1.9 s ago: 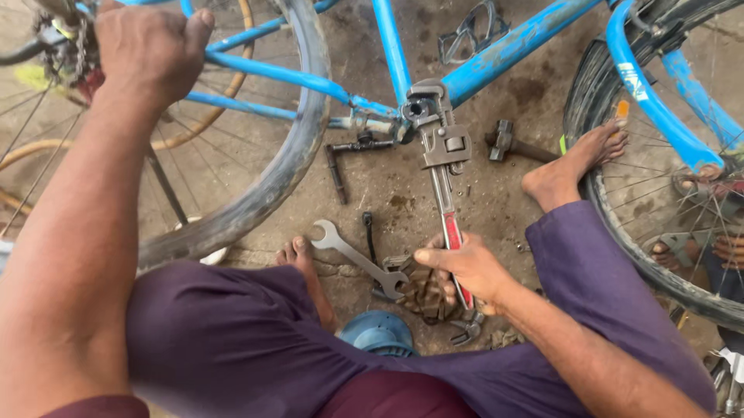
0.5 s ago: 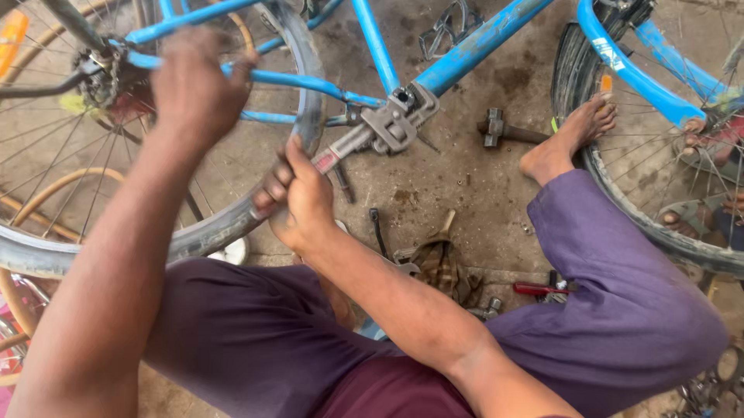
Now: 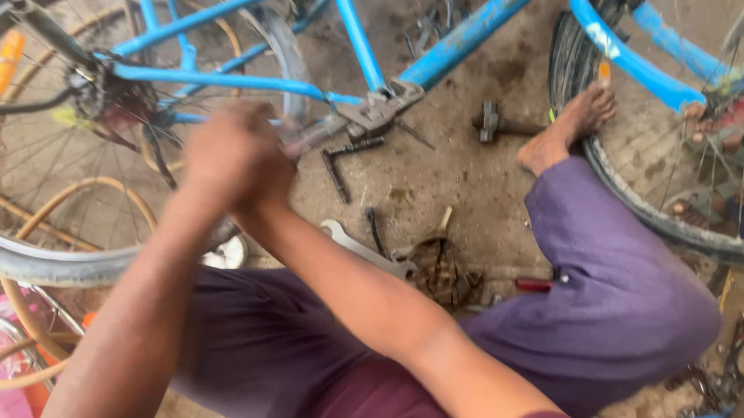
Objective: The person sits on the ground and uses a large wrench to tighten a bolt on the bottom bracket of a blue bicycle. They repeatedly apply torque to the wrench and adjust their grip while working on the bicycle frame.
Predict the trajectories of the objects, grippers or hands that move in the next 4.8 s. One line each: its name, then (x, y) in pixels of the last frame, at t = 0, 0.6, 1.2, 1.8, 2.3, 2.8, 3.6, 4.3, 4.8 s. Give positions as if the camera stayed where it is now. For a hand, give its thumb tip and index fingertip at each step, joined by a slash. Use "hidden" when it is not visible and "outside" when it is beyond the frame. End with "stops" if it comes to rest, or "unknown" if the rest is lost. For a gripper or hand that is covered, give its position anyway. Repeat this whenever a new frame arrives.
red-handled pipe wrench: (331, 128) (371, 118) (442, 159) (431, 207) (452, 200) stops
large silver open-ended spanner: (367, 253) (367, 253) (367, 253) (367, 253) (367, 253) (365, 248) (460, 129) (446, 95) (447, 98)
left hand: (287, 117)/(272, 104) (309, 87)/(294, 65) (391, 113)/(380, 122) (355, 99)/(335, 86) (378, 108)/(371, 91) (362, 92)/(363, 81) (396, 111)/(412, 125) (386, 111)/(400, 125) (386, 110)/(399, 125)
right hand: (255, 117)/(247, 135) (356, 188)/(372, 196) (484, 186)/(481, 170) (441, 229)/(445, 211) (393, 261)/(386, 244) (376, 253)/(371, 236) (460, 139)/(463, 109) (451, 125)/(450, 99) (454, 130)/(453, 101)

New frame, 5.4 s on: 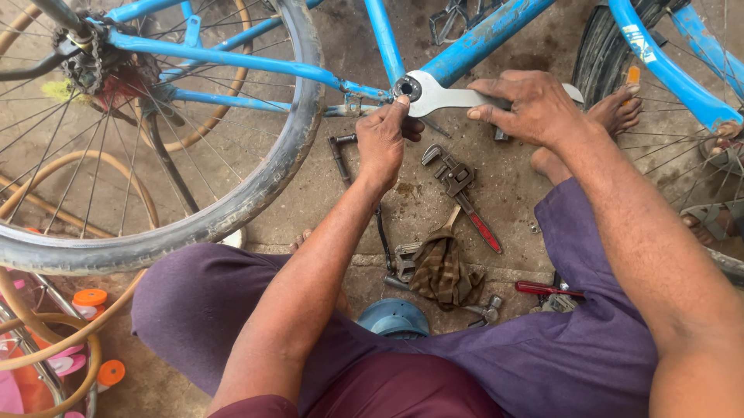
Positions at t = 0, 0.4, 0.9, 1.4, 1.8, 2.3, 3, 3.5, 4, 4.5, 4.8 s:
large silver open-ended spanner: (488, 100) (486, 104) (486, 105) (493, 106) (492, 99) (490, 105) (485, 109) (475, 133) (449, 150) (403, 172) (319, 111)
left hand: (403, 99)/(416, 116) (404, 99)/(416, 117) (404, 98)/(416, 116) (413, 107)/(420, 117) (410, 105)/(417, 110) (411, 105)/(418, 110) (411, 105)/(417, 115) (401, 96)/(408, 114) (243, 8)/(227, 11) (242, 14)/(222, 11) (235, 3)/outside
right hand: (473, 119)/(473, 90) (471, 123)/(472, 95) (476, 126)/(482, 97) (509, 129)/(527, 113) (522, 117)/(511, 90) (525, 124)/(509, 98) (521, 129)/(515, 108) (498, 167)/(503, 163) (464, 206)/(460, 198) (386, 208)/(377, 197) (266, 89)/(255, 91)

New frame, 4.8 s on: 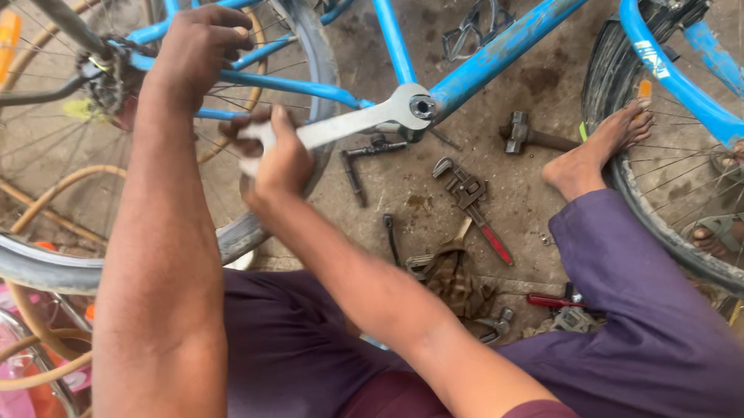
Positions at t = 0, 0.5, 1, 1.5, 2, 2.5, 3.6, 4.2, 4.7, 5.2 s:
large silver open-ended spanner: (334, 128) (372, 159) (481, 154) (486, 144) (487, 149) (491, 147) (493, 141) (496, 139) (491, 140) (492, 145)
left hand: (254, 25)/(255, 16) (287, 1)/outside (414, 136)/(404, 89) (417, 127)/(411, 97) (415, 122)/(413, 98) (418, 122)/(415, 97) (420, 117)/(416, 97) (420, 120)/(415, 98) stops
right hand: (283, 108)/(272, 109) (334, 235)/(324, 214) (500, 192)/(505, 158) (513, 185)/(510, 146) (498, 181)/(513, 151) (501, 178)/(514, 146) (504, 176)/(520, 146) (508, 173)/(525, 143) (505, 180)/(518, 149) (496, 181)/(510, 155)

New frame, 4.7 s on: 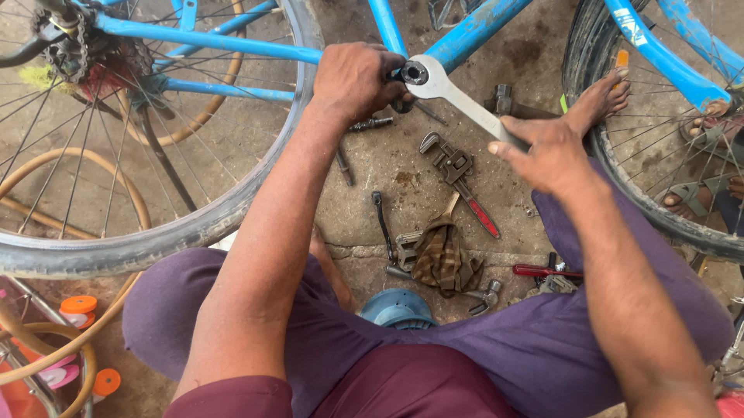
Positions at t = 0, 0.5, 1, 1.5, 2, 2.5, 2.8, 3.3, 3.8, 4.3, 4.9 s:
large silver open-ended spanner: (477, 111) (479, 115) (477, 121) (483, 106) (482, 113) (484, 112) (568, 80) (481, 73) (469, 74) stops
left hand: (405, 91)/(401, 68) (407, 96)/(399, 66) (407, 96)/(389, 72) (408, 95)/(387, 76) (408, 93)/(390, 75) (410, 94)/(390, 75) (406, 93)/(392, 62) (402, 40)/(394, 56) (405, 66)/(400, 66) stops
right hand: (491, 151)/(503, 119) (484, 150)/(497, 125) (486, 158)/(502, 129) (495, 144)/(508, 113) (491, 146)/(507, 117) (496, 149)/(509, 121) (537, 139)/(524, 116) (461, 76)/(495, 86) (454, 79)/(474, 81) (453, 75)/(481, 80) (471, 87)/(487, 74)

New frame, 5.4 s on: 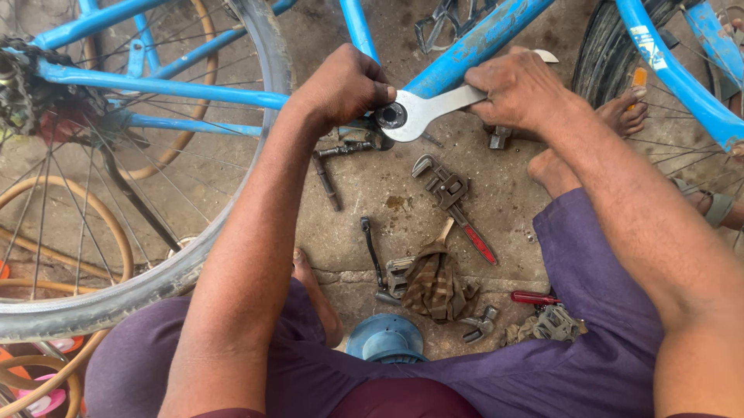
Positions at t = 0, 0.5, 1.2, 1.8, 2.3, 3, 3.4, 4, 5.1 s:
large silver open-ended spanner: (467, 94) (463, 96) (466, 98) (473, 132) (460, 168) (348, 195) (282, 112) (338, 212) (466, 90)
left hand: (390, 95)/(385, 93) (390, 96)/(385, 93) (390, 97)/(385, 95) (384, 53)/(385, 61) unknown
right hand: (472, 109)/(490, 93) (477, 114)/(517, 91) (475, 123)/(512, 102) (469, 153)/(514, 155) (480, 218)/(477, 215) (312, 221)/(308, 217) (210, 54)/(178, 63) (356, 256)/(351, 236) (505, 87)/(487, 73)

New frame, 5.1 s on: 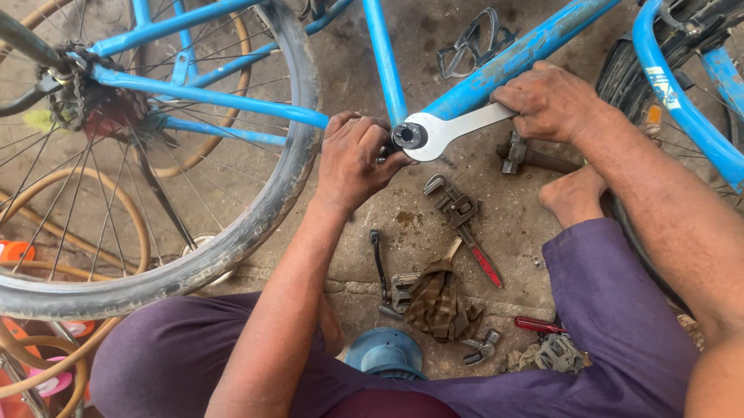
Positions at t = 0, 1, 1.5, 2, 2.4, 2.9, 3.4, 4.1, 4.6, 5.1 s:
right hand: (522, 116)/(505, 102) (518, 123)/(513, 111) (520, 134)/(518, 127) (519, 128)/(519, 115) (521, 124)/(517, 110) (526, 132)/(528, 121) (519, 117)/(514, 107) (522, 123)/(520, 113) stops

